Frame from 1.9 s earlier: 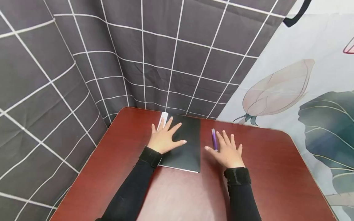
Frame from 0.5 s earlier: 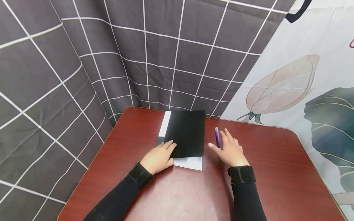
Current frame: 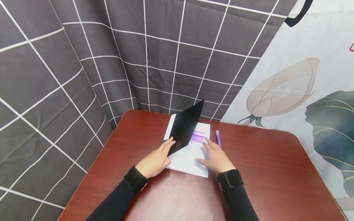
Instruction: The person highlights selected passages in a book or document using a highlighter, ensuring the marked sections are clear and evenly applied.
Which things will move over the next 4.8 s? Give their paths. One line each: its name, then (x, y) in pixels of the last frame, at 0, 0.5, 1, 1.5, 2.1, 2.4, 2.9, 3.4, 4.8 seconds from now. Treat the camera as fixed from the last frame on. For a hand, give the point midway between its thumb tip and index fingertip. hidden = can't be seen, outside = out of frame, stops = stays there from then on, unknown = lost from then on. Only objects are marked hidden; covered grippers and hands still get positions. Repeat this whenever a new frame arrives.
black document folder: (183, 133) (175, 136) (176, 134) (180, 134) (180, 138) (182, 138) (174, 126) stops
purple highlighter: (219, 139) (219, 139) (219, 139) (219, 139) (219, 139) (219, 139) (219, 139) (224, 133) (200, 122)
translucent highlighter cap: (217, 133) (217, 133) (217, 133) (217, 133) (217, 133) (217, 133) (217, 133) (224, 127) (193, 123)
left hand: (173, 150) (167, 143) (158, 138) (144, 132) (143, 145) (153, 151) (176, 154) (176, 154) (199, 139)
right hand: (202, 152) (198, 160) (204, 159) (210, 160) (213, 159) (214, 159) (214, 159) (232, 145) (208, 143)

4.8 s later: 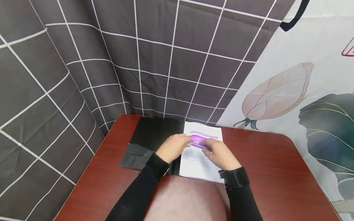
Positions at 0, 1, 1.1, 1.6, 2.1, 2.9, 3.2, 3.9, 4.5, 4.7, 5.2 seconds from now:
purple highlighter: (200, 146) (198, 145) (198, 145) (215, 137) (212, 134) (213, 136) (204, 127) (209, 139) (239, 137) (236, 137) (233, 136)
translucent highlighter cap: (191, 143) (192, 144) (191, 143) (188, 136) (193, 138) (195, 141) (190, 136) (204, 143) (257, 143) (254, 142) (248, 142)
left hand: (195, 144) (195, 145) (195, 145) (191, 137) (196, 140) (204, 141) (198, 136) (205, 144) (196, 151) (196, 153) (195, 156)
right hand: (204, 149) (196, 146) (196, 145) (215, 133) (216, 129) (216, 130) unknown

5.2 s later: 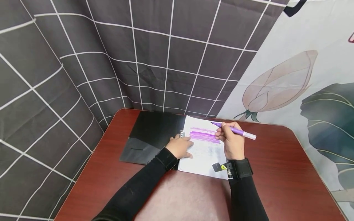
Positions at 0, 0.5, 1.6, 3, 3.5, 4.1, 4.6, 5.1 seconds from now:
purple highlighter: (233, 130) (222, 124) (202, 125) (212, 125) (215, 126) (220, 127) (224, 127) (229, 129)
translucent highlighter cap: (250, 136) (233, 124) (210, 123) (219, 123) (223, 123) (228, 124) (232, 125) (237, 126)
right hand: (225, 125) (216, 123) (198, 126) (206, 128) (210, 129) (215, 130) (219, 130) (224, 131)

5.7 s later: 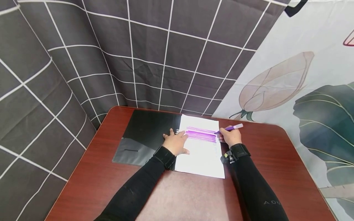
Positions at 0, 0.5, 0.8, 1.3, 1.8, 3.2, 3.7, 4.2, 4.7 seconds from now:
purple highlighter: (229, 129) (231, 128) (215, 124) (199, 124) (198, 125) (211, 127) (216, 128) (220, 129) (221, 129)
translucent highlighter cap: (238, 126) (241, 126) (226, 122) (207, 122) (206, 122) (218, 125) (224, 126) (228, 126) (229, 127)
right hand: (224, 131) (225, 129) (211, 125) (194, 127) (194, 127) (206, 130) (211, 130) (215, 131) (216, 132)

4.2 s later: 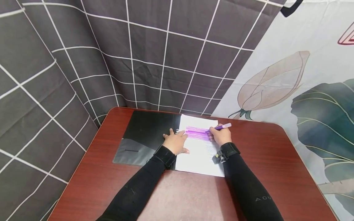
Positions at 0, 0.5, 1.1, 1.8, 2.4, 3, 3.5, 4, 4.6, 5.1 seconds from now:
purple highlighter: (219, 128) (220, 128) (219, 128) (219, 126) (200, 132) (199, 131) (200, 131) (204, 132) (210, 132) (216, 133)
translucent highlighter cap: (227, 125) (228, 126) (228, 126) (229, 124) (208, 130) (206, 129) (208, 129) (212, 129) (218, 129) (224, 131)
right hand: (214, 130) (216, 131) (216, 131) (214, 127) (195, 134) (194, 134) (196, 135) (200, 136) (205, 137) (211, 137)

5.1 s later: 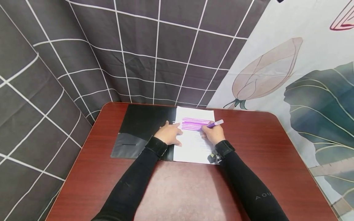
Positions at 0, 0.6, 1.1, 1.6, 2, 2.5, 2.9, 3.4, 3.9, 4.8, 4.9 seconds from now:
purple highlighter: (212, 125) (217, 126) (223, 127) (227, 128) (231, 131) (237, 133) (240, 133) (241, 133) (229, 134) stops
translucent highlighter cap: (220, 122) (225, 123) (231, 124) (236, 125) (242, 129) (250, 135) (253, 137) (254, 137) (241, 137) stops
white page with purple highlights: (195, 134) (195, 134) (195, 134) (195, 134) (195, 134) (195, 134) (196, 135) (197, 133) (176, 118) (161, 133) (162, 133)
left hand: (184, 140) (184, 140) (184, 140) (184, 140) (184, 140) (189, 143) (205, 162) (197, 151) (175, 139) (154, 156) (159, 150)
right hand: (207, 129) (213, 130) (217, 130) (222, 131) (224, 131) (231, 130) (233, 129) (235, 129) (223, 130) stops

